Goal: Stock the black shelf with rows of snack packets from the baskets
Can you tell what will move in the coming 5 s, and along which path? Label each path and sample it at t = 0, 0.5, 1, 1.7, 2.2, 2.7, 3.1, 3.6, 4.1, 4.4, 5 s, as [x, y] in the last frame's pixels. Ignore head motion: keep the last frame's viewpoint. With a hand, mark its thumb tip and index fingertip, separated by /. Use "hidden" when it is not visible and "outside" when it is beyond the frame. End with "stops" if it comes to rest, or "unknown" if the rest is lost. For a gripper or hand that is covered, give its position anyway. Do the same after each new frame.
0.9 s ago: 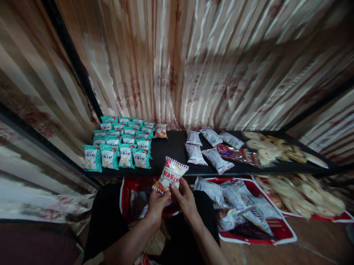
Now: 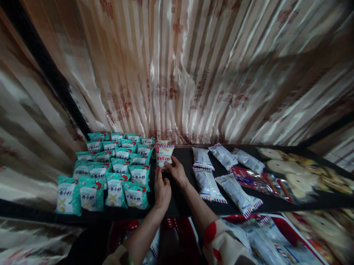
white and orange snack packet with striped edges: hidden hidden hidden hidden [153, 236] [160, 250] [165, 237] [172, 209] [169, 171] [163, 163] [160, 161]
right hand: [166, 163]/[167, 157] [164, 157]/[164, 151] [162, 157]/[168, 151] [152, 242]/[150, 239] [155, 240]/[155, 223] [167, 257]/[154, 244] [174, 233]/[172, 213] [179, 238]/[175, 217] [170, 182]/[170, 176] [166, 173]/[167, 166] [162, 166]/[167, 156]

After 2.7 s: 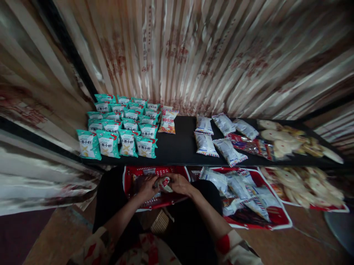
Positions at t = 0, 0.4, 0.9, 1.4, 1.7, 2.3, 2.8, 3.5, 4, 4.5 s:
white and orange snack packet with striped edges: [164, 184] [170, 175] [177, 158] [175, 132] [170, 126] stops
left hand: [157, 189]/[160, 178] [162, 181]/[163, 176] [170, 164]/[170, 161] [174, 151]/[171, 140] [172, 146]/[170, 135] [170, 143]/[167, 133] [169, 143]/[168, 133] [165, 180]/[171, 175] [143, 185]/[140, 185] [145, 183]/[145, 183]
right hand: [170, 185]/[160, 179] [179, 169]/[177, 159] [184, 169]/[180, 160] [177, 139]/[176, 136] [173, 133]/[173, 128] [170, 126]/[174, 120] [170, 119]/[170, 118] [174, 164]/[172, 161] [146, 190]/[145, 182] [146, 182]/[148, 178]

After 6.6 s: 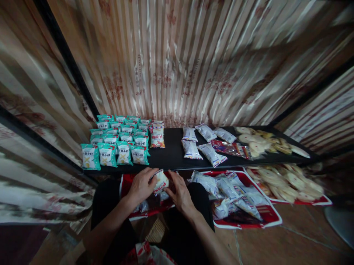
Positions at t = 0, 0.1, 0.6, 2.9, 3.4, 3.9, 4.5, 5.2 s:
white and orange snack packet with striped edges: [160, 182] [162, 179] [170, 148] [158, 142] stops
white and orange snack packet with striped edges: hidden hidden hidden [137, 190] [139, 188] [141, 188] [154, 190] [163, 173]
left hand: [155, 176]/[160, 170] [158, 175]/[163, 170] [163, 171]/[169, 163] unknown
right hand: [167, 187]/[169, 171] [167, 187]/[168, 171] [170, 157]/[171, 154] [139, 193]/[136, 190] [137, 193]/[136, 190] unknown

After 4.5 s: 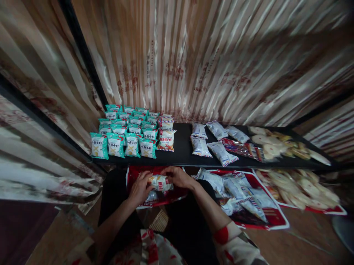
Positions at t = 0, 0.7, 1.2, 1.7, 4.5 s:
white and orange snack packet with striped edges: [160, 183] [171, 168] [176, 150] [170, 146] [169, 147]
left hand: [149, 185]/[153, 175] [164, 175]/[161, 171] [166, 168]/[165, 158] [163, 167]/[165, 157] [149, 183]/[149, 179]
right hand: [169, 179]/[161, 176] [174, 177]/[172, 169] [177, 157]/[177, 153] [170, 152]/[174, 145] [159, 177]/[159, 179]

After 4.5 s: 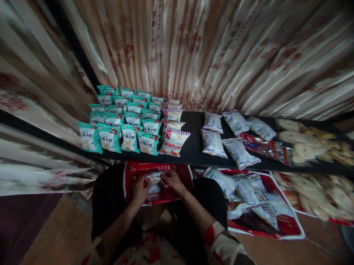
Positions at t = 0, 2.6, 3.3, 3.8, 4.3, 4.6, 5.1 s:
white and orange snack packet with striped edges: [154, 178] [192, 108] stops
white and orange snack packet with striped edges: [213, 144] [213, 144] [233, 153] [228, 144] [243, 161] [232, 144] [198, 121]
white snack packet with striped edges: [213, 121] [214, 120] [221, 122] stops
left hand: [149, 182]/[149, 176] [218, 129]/[211, 127] [233, 154]/[229, 150] [234, 157]/[242, 153] [232, 164]/[237, 165] [229, 145]/[237, 140] [203, 139]/[200, 128]
right hand: [161, 175]/[160, 177] [213, 131]/[208, 125] [238, 134]/[237, 129] [258, 136]/[244, 134] [267, 154]/[245, 152] [246, 150]/[234, 146] [205, 123]/[201, 125]

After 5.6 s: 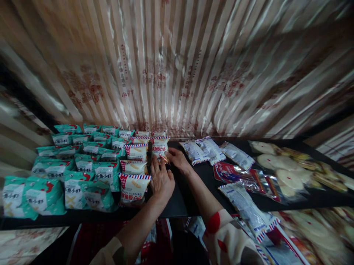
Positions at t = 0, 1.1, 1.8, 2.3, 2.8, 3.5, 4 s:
white and orange snack packet with striped edges: hidden hidden [130, 238] [120, 245] outside [171, 223] [163, 167]
left hand: [166, 170]/[164, 158] outside/[136, 260] unknown
right hand: [165, 153]/[164, 150] [143, 239]/[140, 237] [140, 241]/[140, 226] [128, 260]/[130, 236] outside [177, 248]/[172, 226] [168, 179]/[166, 175]

